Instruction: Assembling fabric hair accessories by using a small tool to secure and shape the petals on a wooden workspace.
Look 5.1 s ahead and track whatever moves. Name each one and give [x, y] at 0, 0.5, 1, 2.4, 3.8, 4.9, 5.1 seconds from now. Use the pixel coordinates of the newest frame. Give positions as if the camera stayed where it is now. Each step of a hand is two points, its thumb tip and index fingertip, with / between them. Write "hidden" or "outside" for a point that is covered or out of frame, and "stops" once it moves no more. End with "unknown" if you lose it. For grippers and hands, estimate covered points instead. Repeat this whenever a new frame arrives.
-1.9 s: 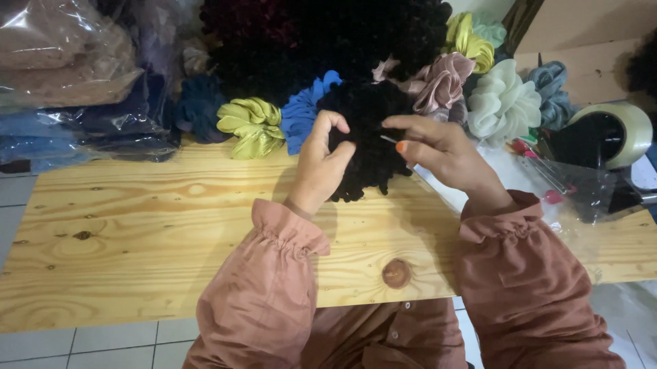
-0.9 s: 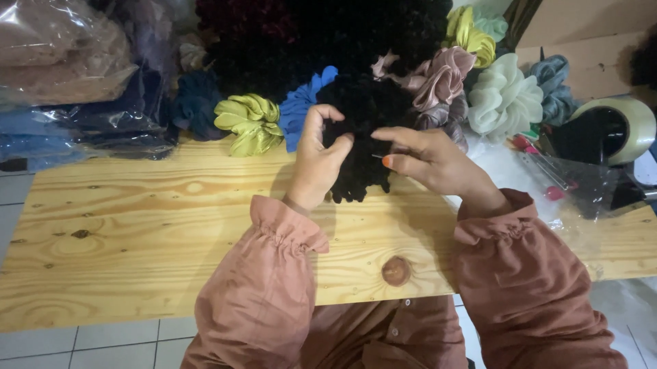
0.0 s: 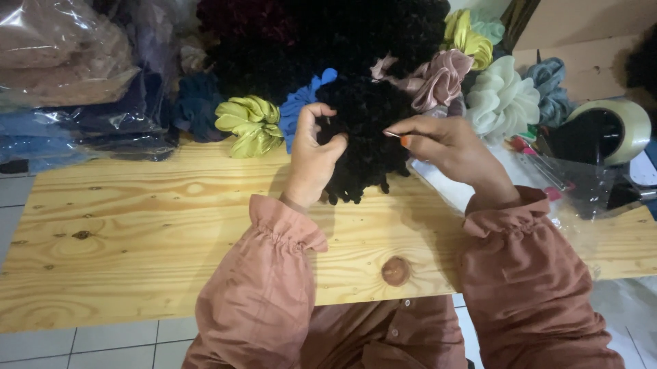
black ruffled fabric scrunchie: [363, 138] [365, 143] [365, 143] [368, 144] [377, 150] stops
small thin metal needle tool: [393, 134] [378, 162] [391, 133] [382, 157] [390, 138] [400, 135] [406, 133]
left hand: [342, 136]/[331, 112] [364, 133]/[347, 119] [353, 129]/[348, 120] [364, 130]/[351, 134] [379, 156]/[368, 134] [352, 139]/[352, 125] [353, 139]/[351, 122]
right hand: [405, 136]/[388, 126] [390, 166]/[372, 137] [404, 139]/[384, 122] [396, 163]/[375, 141] [401, 141]/[380, 116] [413, 141]/[388, 126] [418, 137]/[397, 124]

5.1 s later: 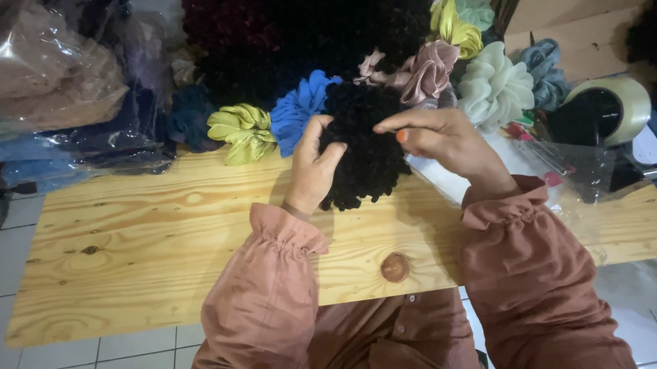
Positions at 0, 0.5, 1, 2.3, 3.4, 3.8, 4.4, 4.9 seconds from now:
small thin metal needle tool: [392, 131] [372, 156] [376, 140] [380, 136] [373, 141] [379, 131] [371, 137] [369, 141]
left hand: [342, 141]/[339, 124] [349, 132]/[332, 111] [339, 148]/[324, 122] [347, 148]/[346, 145] [340, 130]/[346, 127] [347, 145]/[324, 105] [356, 155]/[339, 104] [350, 148]/[335, 113]
right hand: [404, 135]/[382, 123] [382, 154]/[359, 138] [388, 143]/[370, 136] [393, 138]/[369, 125] [385, 144]/[369, 134] [389, 135]/[371, 121] [386, 142]/[363, 132] [385, 146]/[363, 137]

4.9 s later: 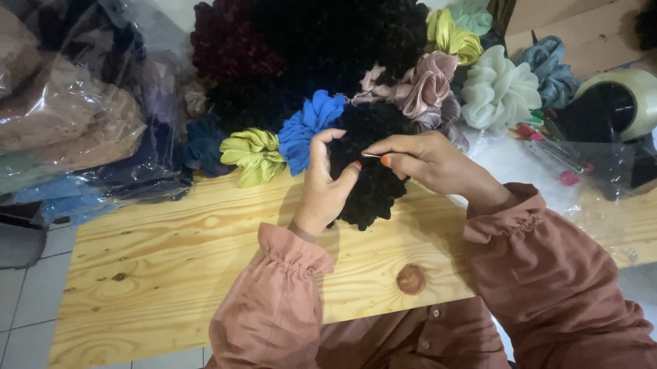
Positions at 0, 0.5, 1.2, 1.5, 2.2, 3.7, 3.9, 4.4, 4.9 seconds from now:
small thin metal needle tool: [373, 155] [380, 157] [375, 154] [377, 153] [384, 146] [397, 129] [398, 138] [382, 160] [376, 154]
left hand: [356, 162]/[338, 130] [347, 160]/[334, 135] [357, 168]/[340, 172] [346, 164]/[336, 155] [367, 161]/[353, 161] [349, 169]/[359, 157] [357, 171]/[364, 160] [357, 170]/[364, 157] [357, 172]/[369, 163]
right hand: [389, 159]/[367, 152] [393, 162]/[371, 153] [391, 158]/[369, 148] [394, 155]/[370, 146] [397, 150]/[375, 127] [406, 133]/[393, 122] [406, 142]/[383, 131] [395, 164]/[371, 153] [388, 157]/[368, 144]

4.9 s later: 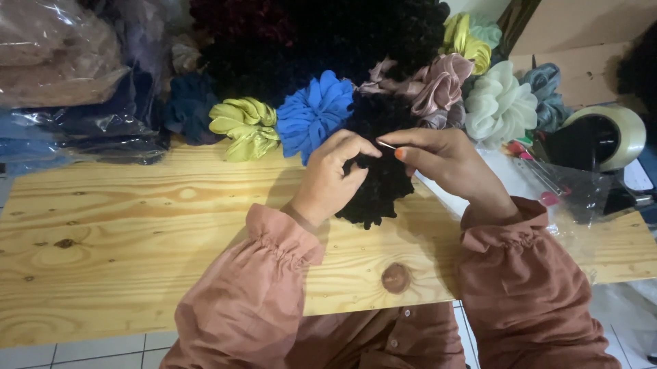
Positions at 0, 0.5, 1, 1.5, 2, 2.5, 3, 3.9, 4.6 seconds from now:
black ruffled fabric scrunchie: [377, 160] [369, 153] [376, 157] [374, 156] [377, 156] [381, 156] [378, 159] [370, 145] [373, 146]
small thin metal needle tool: [387, 146] [400, 135] [388, 147] [384, 146] [392, 137] [384, 150] stops
left hand: [361, 162]/[377, 154] [349, 144]/[355, 130] [383, 160]/[346, 134] [339, 143]/[340, 127] [330, 145]/[341, 102] [330, 130]/[343, 138] [350, 132]/[343, 137] [348, 129]/[345, 136] [360, 152]/[349, 111]
right hand: [399, 151]/[380, 134] [413, 140]/[391, 125] [402, 152]/[379, 134] [400, 151]/[380, 138] [407, 144]/[386, 128] [399, 157]/[376, 139] [401, 156]/[378, 141] [395, 151]/[375, 140] [401, 155]/[378, 136]

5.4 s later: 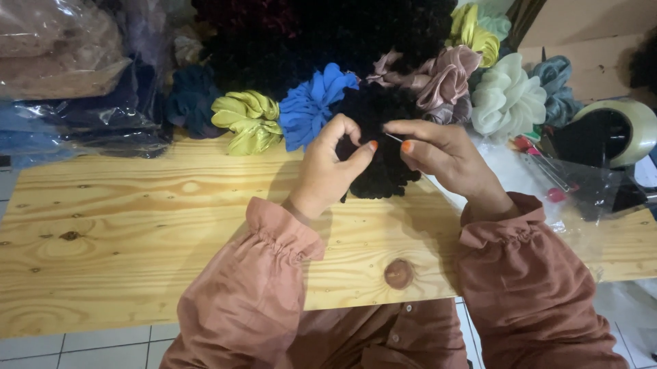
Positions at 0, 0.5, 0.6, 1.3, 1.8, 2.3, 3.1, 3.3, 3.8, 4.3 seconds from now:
small thin metal needle tool: [394, 138] [394, 142] [400, 139] [403, 137] [409, 135] [395, 136] stops
left hand: [375, 143]/[359, 140] [363, 144]/[352, 109] [363, 143]/[363, 106] [374, 152]/[362, 139] [370, 151]/[374, 133] [367, 151]/[375, 148] [360, 148]/[367, 144] [363, 150]/[364, 144] [355, 137]/[341, 138] [352, 137]/[341, 141]

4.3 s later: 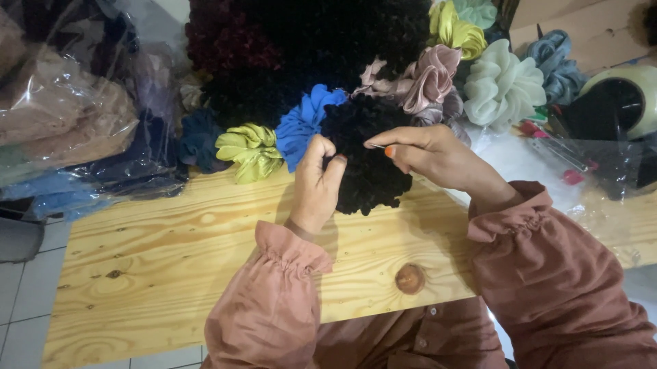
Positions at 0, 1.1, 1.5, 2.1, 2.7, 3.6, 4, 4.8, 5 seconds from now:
small thin metal needle tool: [377, 146] [386, 144] [381, 151] [382, 142] [374, 162] [382, 145] [375, 156] [380, 151] [378, 148]
left hand: [341, 152]/[331, 158] [359, 160]/[345, 159] [358, 163]/[351, 162] [353, 159]/[345, 158] [342, 146]/[337, 142] [345, 152]/[322, 131] [353, 159]/[329, 114] [344, 164]/[325, 134] [343, 164]/[327, 132]
right hand: [394, 150]/[368, 141] [398, 146]/[373, 137] [395, 154]/[371, 143] [396, 145]/[374, 137] [391, 167]/[368, 149] [396, 147]/[373, 139] [393, 158]/[370, 141] [391, 153]/[369, 142] [392, 152]/[371, 143]

